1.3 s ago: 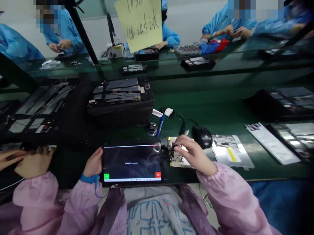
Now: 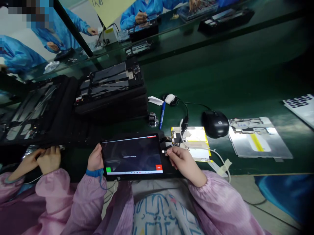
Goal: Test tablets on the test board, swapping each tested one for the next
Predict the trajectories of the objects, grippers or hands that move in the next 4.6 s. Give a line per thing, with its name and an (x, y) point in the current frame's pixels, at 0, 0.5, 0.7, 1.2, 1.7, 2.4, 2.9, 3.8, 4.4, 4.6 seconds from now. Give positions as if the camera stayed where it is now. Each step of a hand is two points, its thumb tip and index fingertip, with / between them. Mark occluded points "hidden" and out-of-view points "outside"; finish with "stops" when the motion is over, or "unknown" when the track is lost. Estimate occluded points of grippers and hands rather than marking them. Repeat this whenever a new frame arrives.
black tablet with exposed back: (132, 155) (132, 156) (132, 157) (135, 159) (134, 160) stops
left hand: (103, 142)/(104, 142) (103, 142)/(105, 141) (103, 142)/(104, 141) (104, 144)/(105, 143) (104, 146)/(106, 147) (104, 146)/(108, 145) (104, 148)/(108, 147) (108, 151)/(110, 147) (107, 149)/(109, 148) (105, 148)/(108, 146)
right hand: (166, 150)/(167, 159) (165, 150)/(170, 161) (163, 151)/(171, 163) (160, 156)/(167, 165) (161, 161)/(159, 155) (184, 126)/(192, 126) (116, 197)/(107, 184) unknown

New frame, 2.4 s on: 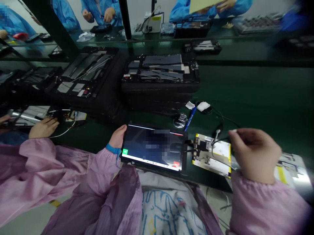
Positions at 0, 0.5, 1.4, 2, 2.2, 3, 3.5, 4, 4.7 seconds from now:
black tablet with exposed back: (153, 148) (154, 149) (154, 150) (154, 150) (154, 149) (156, 142) stops
white cable: (223, 160) (223, 160) (223, 160) (223, 160) (223, 160) (223, 160) (223, 160) (233, 136) (232, 127)
left hand: (129, 125)/(131, 126) (129, 127)/(131, 127) (132, 131)/(133, 129) (132, 129)/(132, 129) (130, 127)/(131, 127) (133, 119)/(133, 119) (136, 120)/(137, 120) (134, 121)/(134, 121) (131, 121)/(133, 120)
right hand: (229, 131)/(233, 134) (137, 174)/(132, 159) unknown

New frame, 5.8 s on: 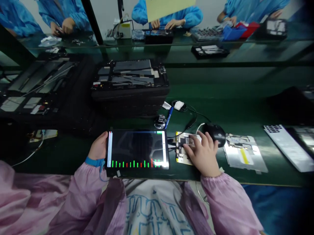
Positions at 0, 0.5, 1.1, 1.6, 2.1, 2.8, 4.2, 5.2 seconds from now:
left hand: (111, 131)/(113, 131) (110, 131)/(112, 129) (110, 131)/(112, 129) (110, 131)/(112, 130) (109, 130)/(111, 128) (110, 130)/(112, 129) (99, 161)/(111, 158) (107, 163)/(112, 161)
right hand: (187, 143)/(191, 136) (189, 148)/(186, 144) (182, 144)/(178, 144) (185, 143)/(177, 145) (187, 146)/(185, 146) (184, 147)/(182, 149) (173, 148)/(165, 142) (180, 120)/(176, 121)

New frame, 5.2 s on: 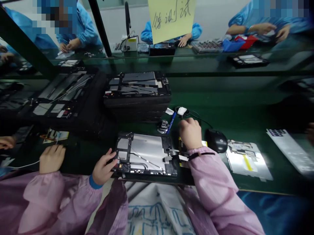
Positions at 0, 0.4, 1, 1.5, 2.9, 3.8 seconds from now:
blue marker pen: (171, 123) (172, 120) (176, 127) (129, 163) (143, 157) (102, 157)
left hand: (114, 163)/(120, 161) (114, 163)/(118, 161) (114, 163)/(118, 167) (145, 178)/(148, 153) (161, 161)/(155, 162) (118, 143)/(121, 143)
right hand: (183, 126)/(179, 126) (169, 129)/(171, 132) (179, 135)/(172, 139) (150, 171)/(144, 169) (174, 143)/(171, 141) (181, 147)/(179, 138)

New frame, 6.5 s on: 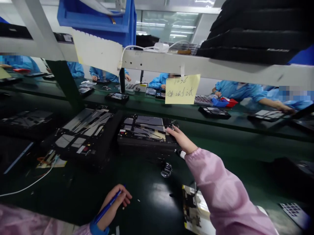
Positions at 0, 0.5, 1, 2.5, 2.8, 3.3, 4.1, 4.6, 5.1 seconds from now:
black tablet with exposed back: hidden (146, 129) (149, 214) (144, 214) (144, 216) (153, 202) (157, 219) (165, 216) (172, 221)
blue marker pen: (108, 206) (107, 210) hidden (110, 209) (108, 212) outside (107, 223) (142, 201) (189, 213)
black foam tray: hidden (145, 143) outside (149, 231) stops

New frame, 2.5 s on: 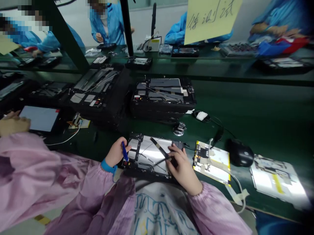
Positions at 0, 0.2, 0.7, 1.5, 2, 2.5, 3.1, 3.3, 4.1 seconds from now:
black tablet with exposed back: (152, 155) (152, 155) (159, 140) (164, 158) (171, 156) (178, 158) stops
blue marker pen: (125, 152) (122, 153) (110, 166) (123, 160) (150, 147) (195, 158) (197, 156) (199, 157) (207, 161)
left hand: (132, 145)/(124, 146) (132, 144)/(125, 145) (122, 152)/(118, 160) (130, 153)/(122, 152) (154, 143)/(151, 141) (198, 155)/(198, 154) (201, 153)/(202, 154) (202, 153)/(202, 153) (210, 159)/(209, 157)
right hand: (169, 160)/(167, 157) (174, 167)/(174, 163) (196, 154)/(182, 153) (190, 155)/(188, 159) (195, 153)/(192, 146) (210, 152)/(207, 145) (212, 147)/(209, 138) (220, 145)/(210, 135) (218, 158)/(212, 155)

